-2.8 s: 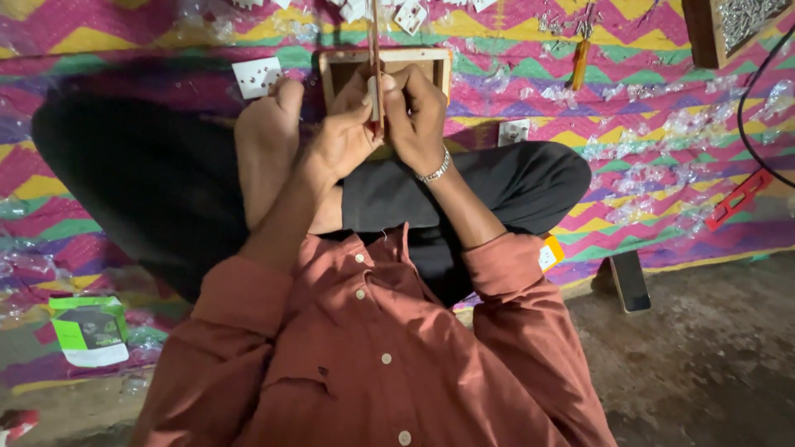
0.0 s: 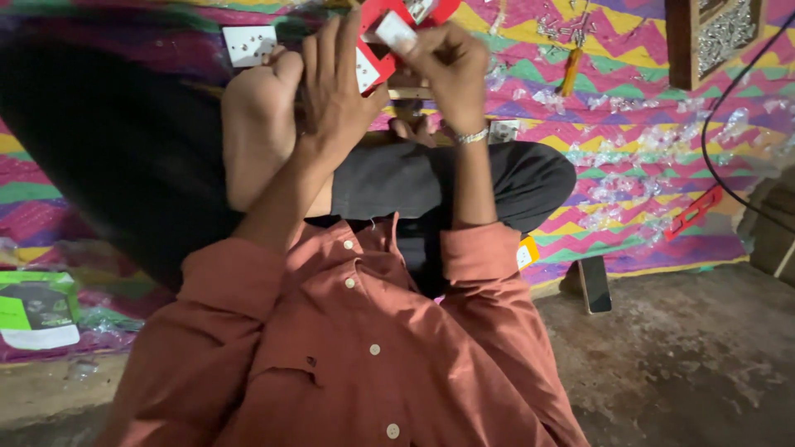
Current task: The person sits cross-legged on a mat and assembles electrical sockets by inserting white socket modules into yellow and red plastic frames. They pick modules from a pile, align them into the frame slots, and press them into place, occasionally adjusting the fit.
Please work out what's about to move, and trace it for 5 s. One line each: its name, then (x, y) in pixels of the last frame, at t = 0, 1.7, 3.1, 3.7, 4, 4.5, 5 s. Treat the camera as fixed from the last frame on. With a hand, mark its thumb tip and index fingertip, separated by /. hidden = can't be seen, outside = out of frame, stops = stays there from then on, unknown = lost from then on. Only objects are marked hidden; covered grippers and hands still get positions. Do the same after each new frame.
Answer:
red plastic frame with white socket: (395, 31) (432, 64) (440, 68) (437, 77) (442, 84) (436, 113) (432, 115)
white rectangular switch module: (396, 34) (410, 76) (416, 84) (418, 91) (421, 98) (412, 119) (410, 117)
left hand: (378, 82)/(355, 12) (406, 112)/(391, 52) (413, 123)/(402, 62) (412, 125)/(408, 66) (410, 128)/(413, 74) (394, 142)/(413, 91) (392, 141)/(405, 82)

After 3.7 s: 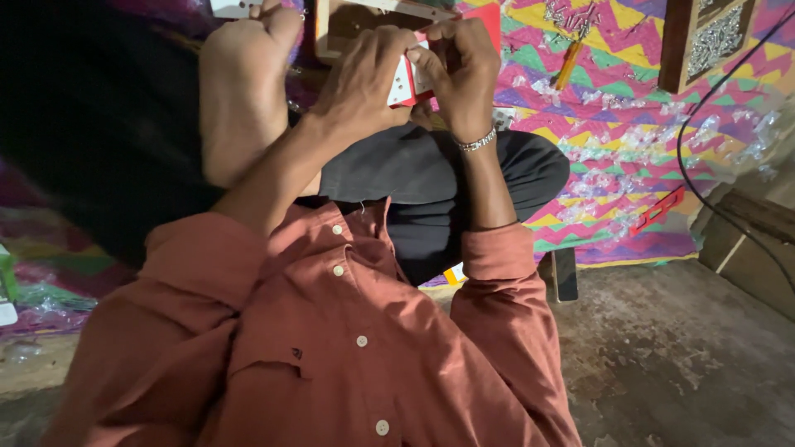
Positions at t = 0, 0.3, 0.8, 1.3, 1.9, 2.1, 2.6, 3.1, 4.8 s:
red plastic frame with white socket: (441, 56) (448, 65) (435, 95) (430, 96) (434, 98) (434, 98) (435, 100) (434, 99) (435, 76)
white rectangular switch module: (420, 70) (424, 77) (410, 99) (407, 96) (411, 100) (414, 100) (412, 102) (413, 100) (413, 83)
left hand: (408, 106)/(413, 41) (406, 108)/(420, 50) (387, 122)/(415, 69) (385, 121)/(406, 57) (387, 126)/(411, 65) (388, 127)/(412, 66) (383, 123)/(407, 77) (385, 122)/(410, 71) (399, 114)/(403, 62)
right hand: (413, 49)/(434, 38) (413, 52)/(440, 26) (402, 77)/(421, 56) (407, 86)/(415, 59) (417, 88)/(422, 64) stops

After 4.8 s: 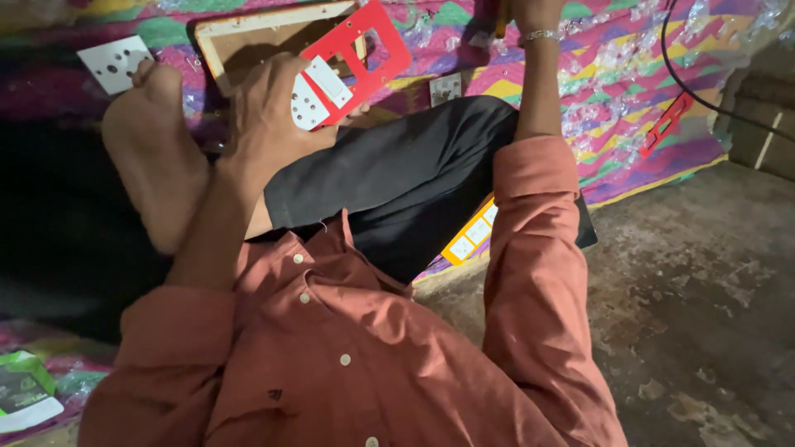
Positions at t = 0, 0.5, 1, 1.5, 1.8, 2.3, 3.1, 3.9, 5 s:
red plastic frame with white socket: (349, 67) (357, 68) (362, 70) (362, 75) (362, 77) (359, 78) (358, 79) (363, 85) (236, 28)
white rectangular switch module: (329, 82) (337, 82) (345, 83) (349, 86) (348, 89) (345, 92) (343, 88) (348, 92) (240, 10)
left hand: (329, 117)/(307, 65) (332, 124)/(324, 69) (336, 126)/(328, 77) (338, 130)/(332, 80) (338, 127)/(332, 80) (334, 124)/(328, 84) (327, 112)/(329, 97) (345, 117)/(332, 104) (234, 60)/(231, 2)

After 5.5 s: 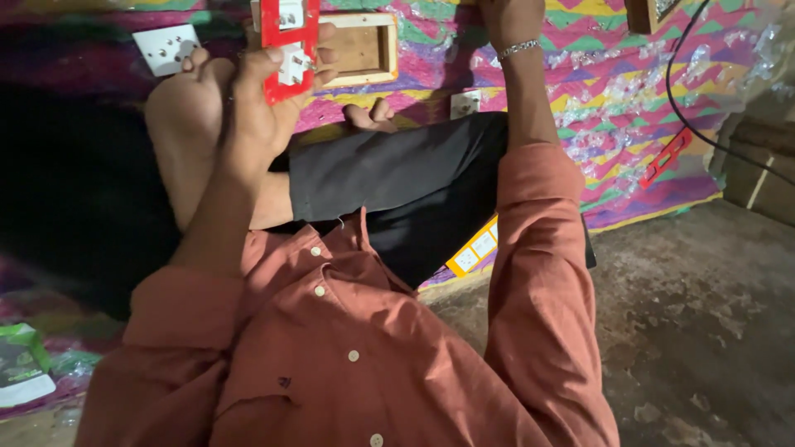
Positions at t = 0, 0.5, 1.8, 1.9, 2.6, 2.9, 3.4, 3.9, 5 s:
red plastic frame with white socket: (291, 27) (289, 14) (309, 20) (310, 17) (299, 15) (295, 17) (293, 17) (287, 24) (286, 56)
white rectangular switch module: (291, 14) (292, 14) (310, 21) (311, 20) (299, 14) (294, 14) (292, 15) (287, 16) hidden
left hand: (275, 53)/(307, 19) (274, 35)/(303, 15) (283, 32)/(318, 27) (284, 31)/(317, 26) (271, 26)/(306, 12) (270, 23)/(308, 10) (268, 25)/(306, 10) (259, 26)/(300, 13) (307, 78)/(291, 31)

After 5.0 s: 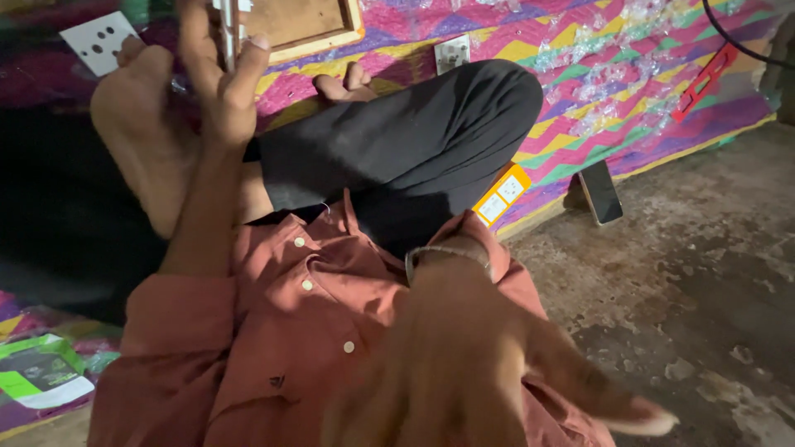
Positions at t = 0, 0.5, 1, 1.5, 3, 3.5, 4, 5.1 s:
red plastic frame with white socket: (230, 25) outside outside outside hidden hidden hidden (292, 24)
white rectangular switch module: hidden (266, 2) outside (288, 5) hidden hidden hidden hidden
left hand: (258, 47)/outside (287, 42)/outside (296, 49)/outside (304, 50)/outside unknown

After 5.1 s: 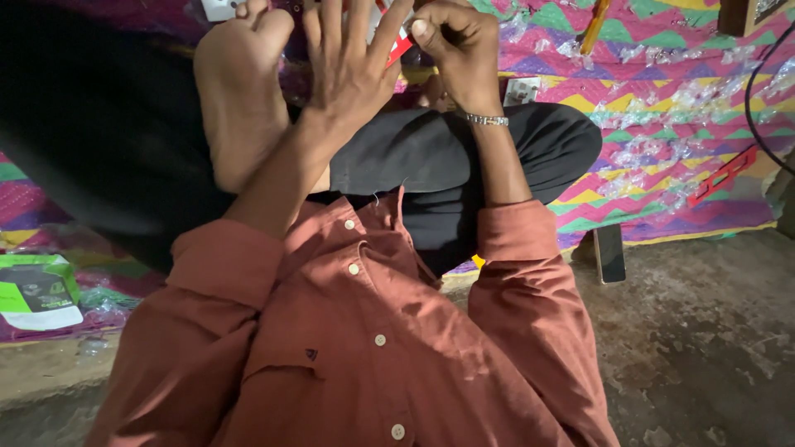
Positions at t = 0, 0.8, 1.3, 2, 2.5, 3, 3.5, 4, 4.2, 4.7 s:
red plastic frame with white socket: (397, 30) outside outside outside outside outside stops
left hand: (388, 51)/outside (380, 23)/outside (371, 24)/outside (388, 22)/outside (390, 21)/outside (410, 27)/outside (412, 27)/outside (410, 28)/outside stops

